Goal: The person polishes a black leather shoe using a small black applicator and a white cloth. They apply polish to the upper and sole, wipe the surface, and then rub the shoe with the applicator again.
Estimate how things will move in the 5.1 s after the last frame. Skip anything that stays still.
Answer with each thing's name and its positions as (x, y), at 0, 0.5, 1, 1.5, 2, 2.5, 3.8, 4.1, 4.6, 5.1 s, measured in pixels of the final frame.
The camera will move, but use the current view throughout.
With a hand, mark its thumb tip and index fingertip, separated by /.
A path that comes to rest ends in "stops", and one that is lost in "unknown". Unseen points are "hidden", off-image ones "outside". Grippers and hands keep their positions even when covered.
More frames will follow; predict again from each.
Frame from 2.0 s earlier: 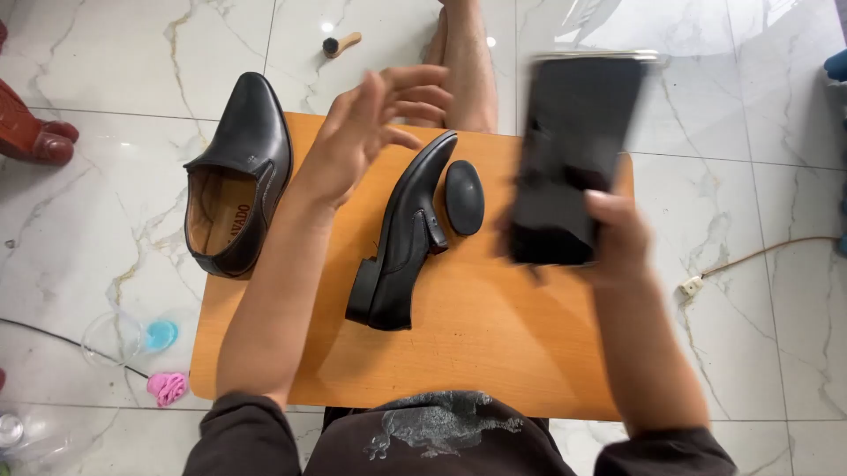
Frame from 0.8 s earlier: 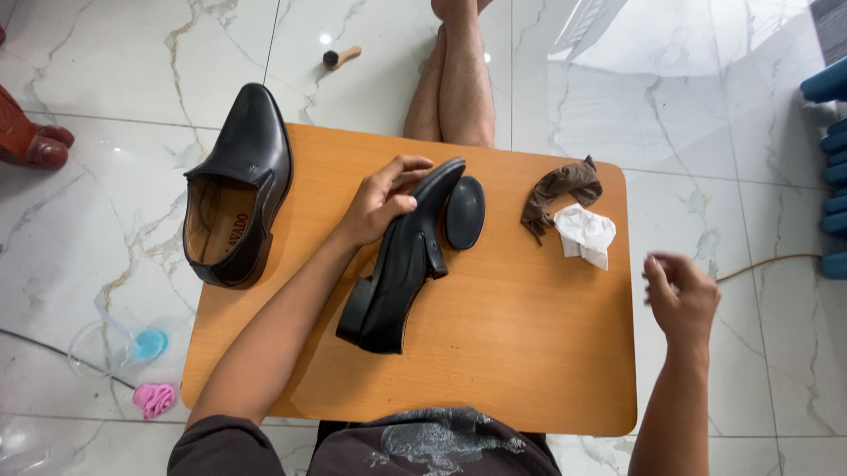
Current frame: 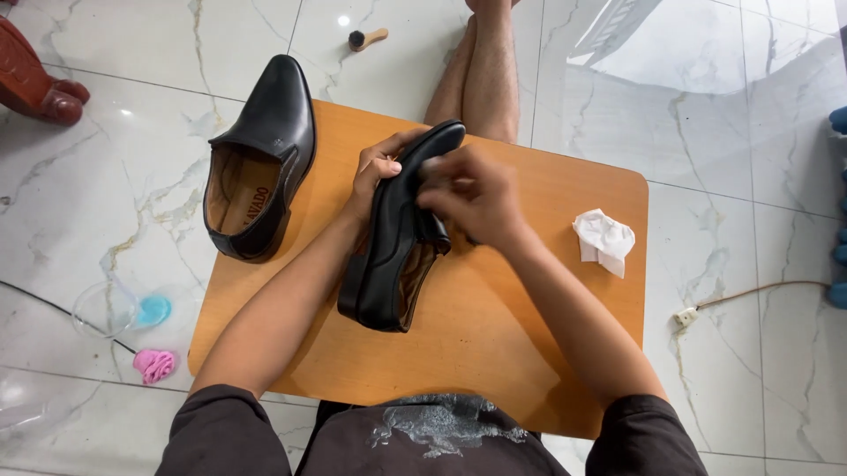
black leather shoe: (394, 235) (383, 233) (381, 233) (394, 233) (388, 237) (389, 267) (402, 218) (391, 231) (380, 225) (389, 222)
brown cloth: (437, 176) (414, 177) (411, 199) (423, 146) (403, 191) hidden hidden (442, 220) (433, 222) (449, 181)
black oval polish applicator: (501, 201) (501, 201) (501, 201) (501, 201) (501, 201) (501, 201) (501, 201) (501, 201) (501, 201) (521, 199)
left hand: (394, 169)/(427, 127) (384, 156)/(419, 125) (384, 156)/(426, 129) (398, 165)/(433, 129) (398, 158)/(431, 129) (409, 159)/(441, 131) (411, 167)/(436, 139) (395, 155)/(426, 129) (369, 156)/(397, 130) (368, 157)/(401, 127)
right hand: (417, 198)/(438, 168) (409, 189)/(415, 176) (409, 206)/(412, 195) (424, 156)/(426, 146) (395, 199)/(400, 190) (388, 225)/(396, 224) (374, 284)/(392, 279) (444, 176)/(446, 191) (418, 225)/(420, 224) (442, 186)/(451, 185)

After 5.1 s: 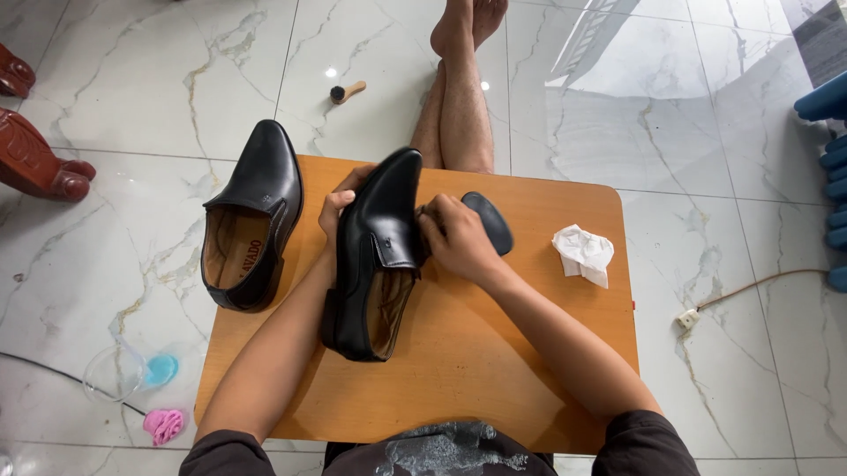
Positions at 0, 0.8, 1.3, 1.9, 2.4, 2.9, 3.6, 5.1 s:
black leather shoe: (376, 257) (394, 251) (397, 246) (393, 233) (403, 212) (404, 218) (403, 220) (404, 261)
brown cloth: (423, 213) (435, 204) (439, 193) (414, 211) (397, 224) (361, 304) (388, 249) (476, 179)
black oval polish applicator: (488, 222) (509, 216) stops
left hand: (350, 199)/(377, 169) (396, 208)/(409, 196) (390, 224)/(413, 179) (396, 205)/(416, 180) (407, 213)/(418, 178) (406, 210)/(422, 177) (413, 216)/(426, 179) (403, 239)/(437, 212)
right hand: (421, 218)/(429, 216) (437, 204)/(436, 198) (441, 199)/(444, 186) (419, 214)/(418, 205) (404, 232)/(395, 224) (357, 305)/(365, 311) (386, 265)/(390, 260) (472, 192)/(470, 182)

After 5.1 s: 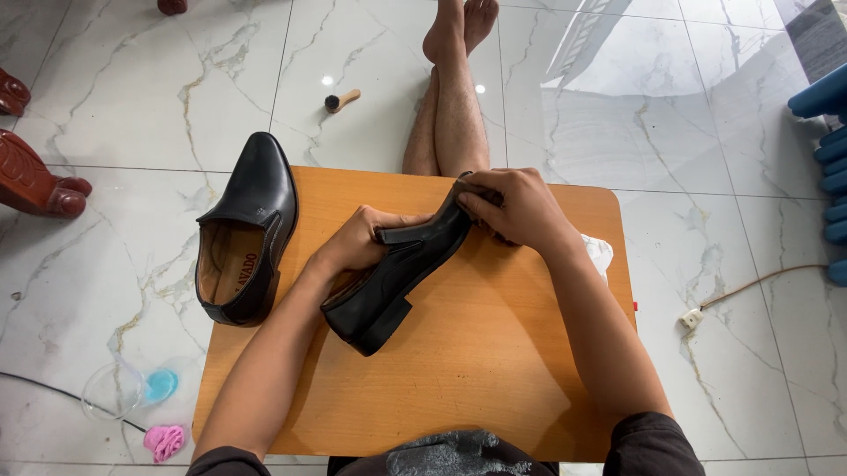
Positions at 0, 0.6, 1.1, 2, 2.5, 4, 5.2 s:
black leather shoe: (401, 271) (396, 276) (392, 275) (395, 287) (402, 282) (401, 289) (392, 319)
brown cloth: (470, 188) (475, 189) (474, 194) (480, 209) (583, 166) (598, 211) (598, 211)
white cloth: (598, 254) (598, 254) (598, 254) (598, 254) (598, 254) (461, 250) (429, 269)
left hand: (399, 248)/(433, 221) (392, 253)/(427, 229) (385, 252)/(430, 236) (400, 259)/(435, 244) (407, 256)/(429, 230) (416, 224)/(421, 201) (411, 245)/(441, 209)
right hand: (466, 200)/(465, 190) (466, 197)/(472, 187) (462, 198)/(473, 200) (466, 213)/(487, 229) (560, 173)/(580, 193) (470, 242)/(462, 233) (430, 253)/(440, 260)

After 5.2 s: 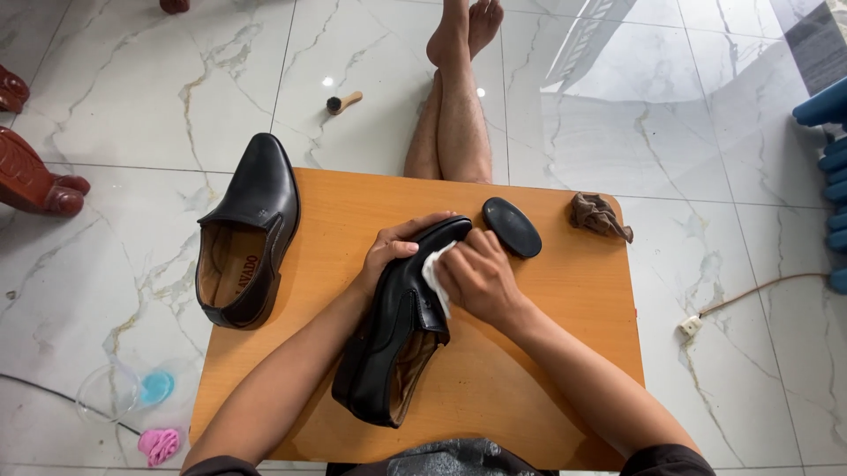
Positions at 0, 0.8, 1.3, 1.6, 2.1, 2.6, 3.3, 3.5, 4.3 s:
black leather shoe: (396, 321) (396, 334) (395, 326) (385, 318) (383, 306) (373, 312) (380, 307) (386, 318) (392, 327)
white cloth: (435, 272) (409, 314) (422, 307) (409, 301) (424, 247) (411, 281) (445, 220) (426, 234) (449, 221)
left hand: (416, 247)/(446, 212) (414, 241)/(442, 206) (414, 242)/(444, 210) (400, 235)/(435, 207) (381, 233)/(421, 202) (373, 238)/(413, 206) (377, 234)/(412, 211) (401, 247)/(426, 222) (411, 229)/(433, 226)
right hand: (435, 256)/(445, 262) (392, 306)/(418, 302) (418, 308)/(435, 297) (405, 305)/(415, 297) (427, 254)/(424, 251) (410, 283)/(416, 283) (441, 219)/(450, 231) (429, 235)/(437, 245) (453, 219)/(463, 236)

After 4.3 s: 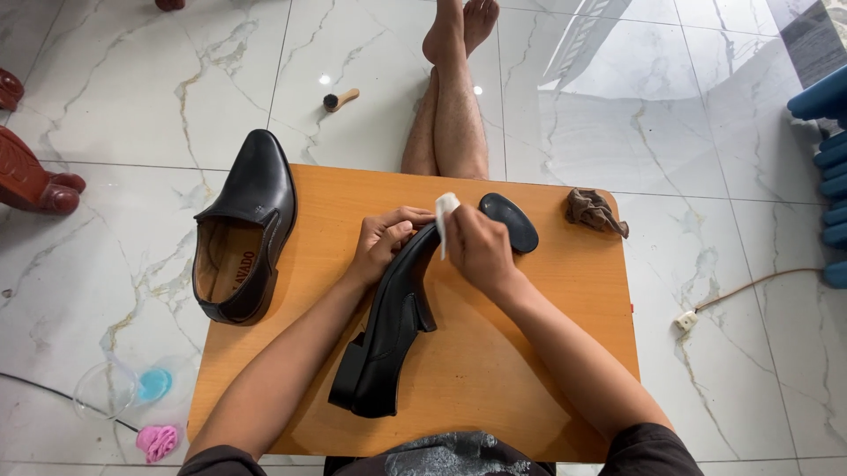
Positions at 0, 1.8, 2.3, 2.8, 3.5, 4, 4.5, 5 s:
black leather shoe: (389, 321) (398, 313) (398, 315) (396, 314) (394, 307) (399, 300) (397, 294) (392, 306)
white cloth: (445, 214) hidden hidden hidden (381, 308) (374, 342) (376, 324) (390, 304)
left hand: (407, 223)/(429, 221) (419, 221)/(437, 214) (421, 223)/(436, 216) (417, 223)/(434, 217) (418, 232)/(432, 212) (421, 230)/(431, 210) stops

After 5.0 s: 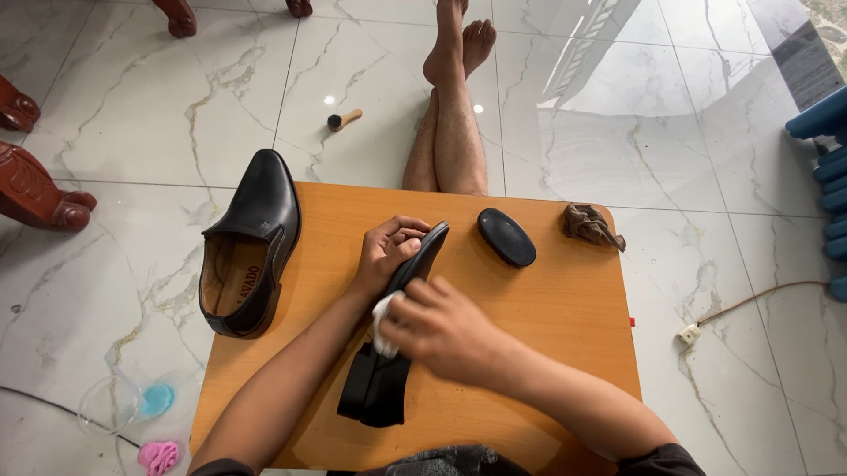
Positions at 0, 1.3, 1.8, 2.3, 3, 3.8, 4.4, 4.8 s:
black leather shoe: (389, 324) (388, 327) (390, 329) (398, 311) (403, 311) (398, 304) (391, 299) (389, 300)
white cloth: (385, 321) (389, 320) (402, 350) (384, 389) (362, 401) (358, 359) (374, 337) (372, 328)
left hand: (419, 244)/(427, 229) (418, 244)/(427, 231) (416, 248)/(428, 231) (400, 233)/(406, 220) (406, 234)/(410, 223) (403, 235)/(408, 222) stops
right hand: (398, 327)/(390, 326) (397, 335)/(402, 332) (409, 351)/(410, 343) (390, 385)/(399, 381) (371, 411)/(373, 396) (372, 368)/(374, 355) (384, 322)/(395, 328) (380, 326)/(391, 327)

